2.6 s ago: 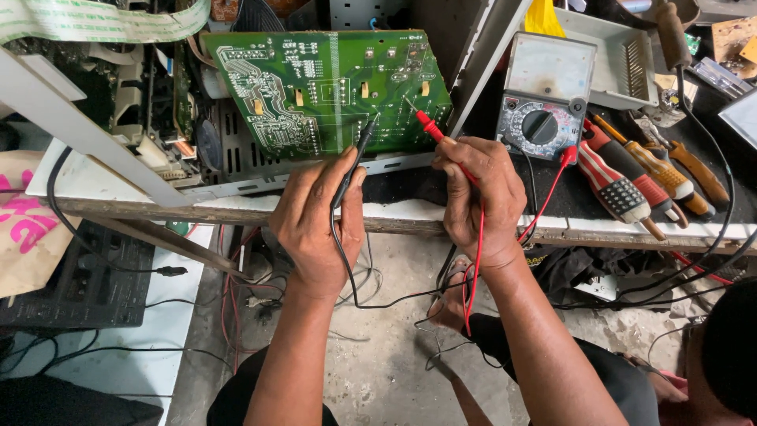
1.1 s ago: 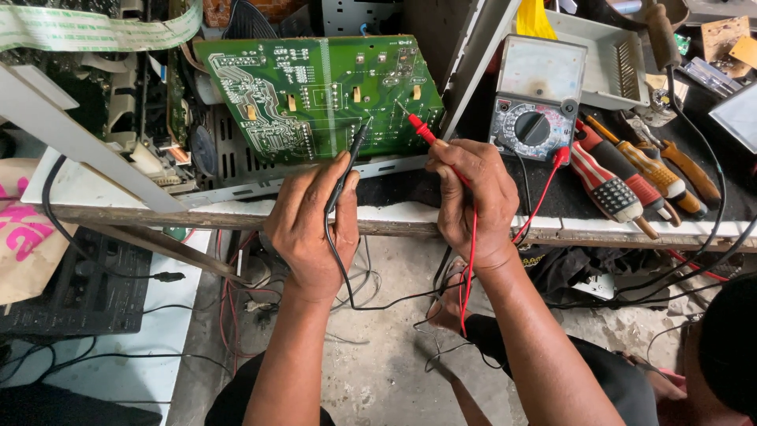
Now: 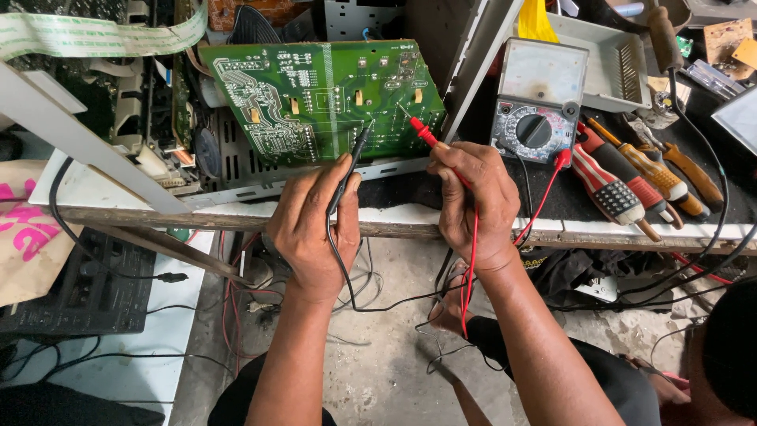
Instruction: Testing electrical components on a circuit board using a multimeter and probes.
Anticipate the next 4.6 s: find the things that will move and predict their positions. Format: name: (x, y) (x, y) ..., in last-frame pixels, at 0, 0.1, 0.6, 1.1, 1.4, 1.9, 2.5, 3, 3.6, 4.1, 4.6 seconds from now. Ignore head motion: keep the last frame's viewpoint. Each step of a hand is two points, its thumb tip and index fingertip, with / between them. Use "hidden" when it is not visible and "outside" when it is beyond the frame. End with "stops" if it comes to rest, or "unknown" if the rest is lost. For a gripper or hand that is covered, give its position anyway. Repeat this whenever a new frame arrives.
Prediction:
red multimeter probe: (439, 149) (440, 148) (440, 147) (439, 147) (439, 146) (444, 147) (451, 144) stops
right hand: (448, 166)/(438, 145) (449, 165)/(439, 144) (447, 165)/(440, 144) (446, 166)/(438, 146) (447, 167)/(438, 145) (450, 164)/(441, 144) (454, 162)/(445, 143) (465, 159)/(451, 143) stops

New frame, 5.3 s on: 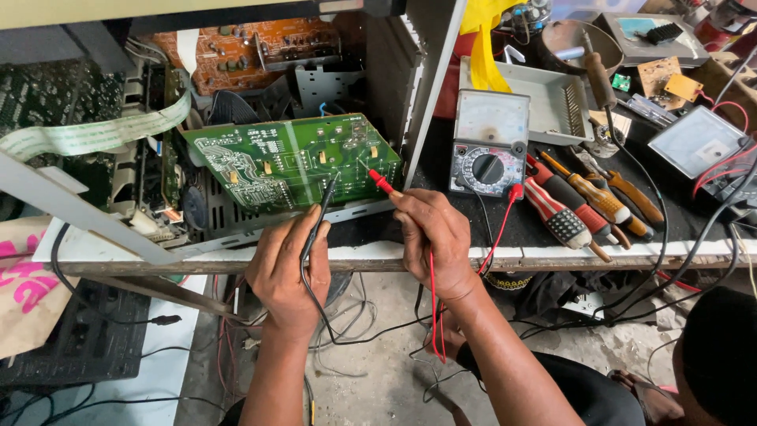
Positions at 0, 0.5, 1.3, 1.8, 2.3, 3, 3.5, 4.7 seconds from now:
black multimeter probe: (321, 215) (319, 217) (323, 214) (324, 215) (333, 232) (321, 218) (317, 199) (338, 180)
left hand: (324, 220)/(320, 208) (324, 221)/(320, 209) (327, 219)/(323, 206) (327, 219)/(323, 207) (339, 233)/(338, 221) (329, 224)/(324, 208) (325, 207)/(311, 187) (346, 192)/(332, 171)

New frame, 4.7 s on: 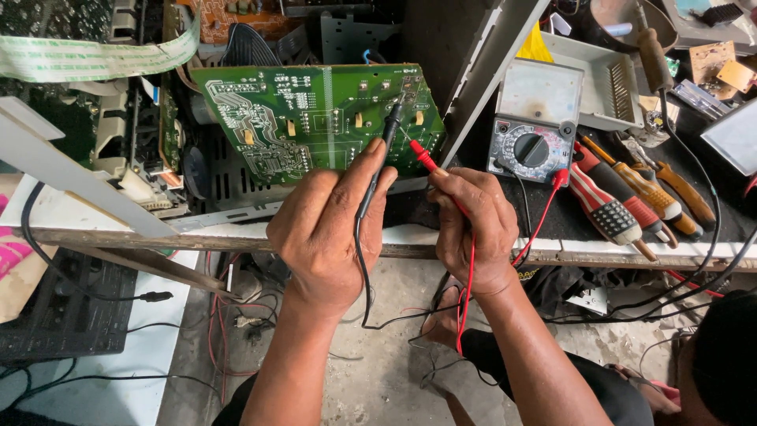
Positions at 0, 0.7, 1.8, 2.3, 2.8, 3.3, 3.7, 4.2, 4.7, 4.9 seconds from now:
black multimeter probe: (382, 156) (384, 155) (385, 150) (387, 144) (389, 145) (400, 144) stops
left hand: (390, 172)/(375, 143) (393, 172)/(379, 144) (395, 166)/(379, 137) (396, 161)/(381, 134) (398, 162)/(384, 133) (410, 159)/(395, 130) stops

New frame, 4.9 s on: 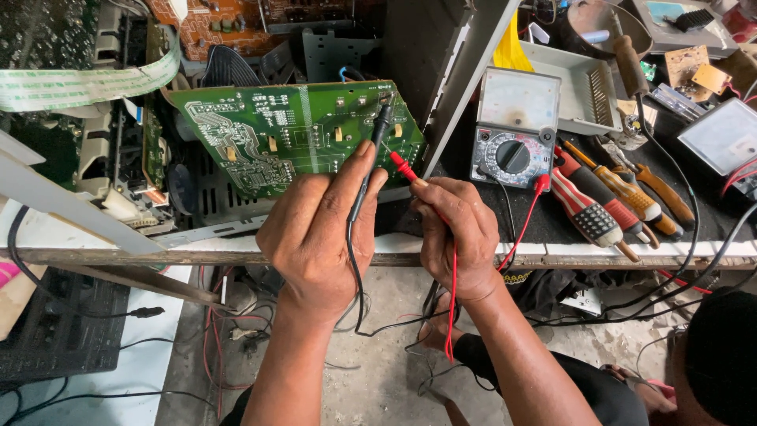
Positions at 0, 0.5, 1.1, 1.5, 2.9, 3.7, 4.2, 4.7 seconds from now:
black multimeter probe: (373, 159) (373, 157) (362, 163) (304, 205) (397, 212) (416, 248) (419, 265) (522, 269)
red multimeter probe: (420, 185) (419, 183) (420, 184) (420, 186) (391, 200) (385, 226) (385, 236) (362, 229)
left hand: (380, 171)/(365, 148) (381, 172)/(366, 147) (369, 176)/(353, 152) (307, 228)/(292, 200) (386, 252)/(387, 242) (400, 264)/(414, 253) (393, 299)/(421, 281) (388, 270)/(378, 267)
right hand: (430, 203)/(422, 187) (430, 204)/(421, 187) (430, 202)/(422, 186) (430, 200)/(421, 190) (400, 232)/(394, 212) (402, 259)/(389, 231) (431, 270)/(428, 250) (500, 256)/(501, 227)

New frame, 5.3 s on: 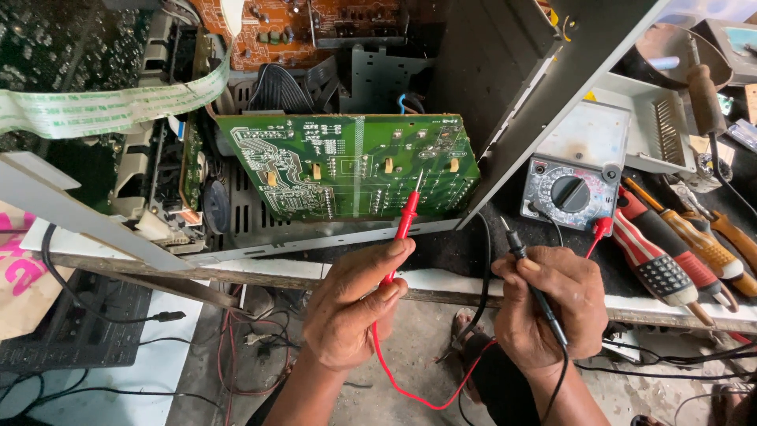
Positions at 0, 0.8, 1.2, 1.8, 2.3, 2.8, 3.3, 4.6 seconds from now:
black multimeter probe: (533, 284) (521, 264) (521, 257) (516, 259) (516, 259) (495, 259) (462, 286) (398, 269)
red multimeter probe: (400, 237) (410, 235) (405, 232) (404, 231) (403, 231) (406, 231) (423, 244) (518, 267)
left hand: (402, 285)/(395, 280) (410, 266)/(407, 260) (407, 262)/(400, 257) (406, 262)/(399, 255) (406, 264)/(398, 255) (408, 263)/(404, 255) (421, 269)/(406, 262) (414, 279)/(410, 271)
right hand: (519, 269)/(529, 271) (517, 265)/(518, 253) (519, 262)/(517, 247) (512, 269)/(512, 249) (513, 271)/(512, 250) (494, 269)/(504, 272) (467, 312)/(460, 301) (518, 297)/(521, 284)

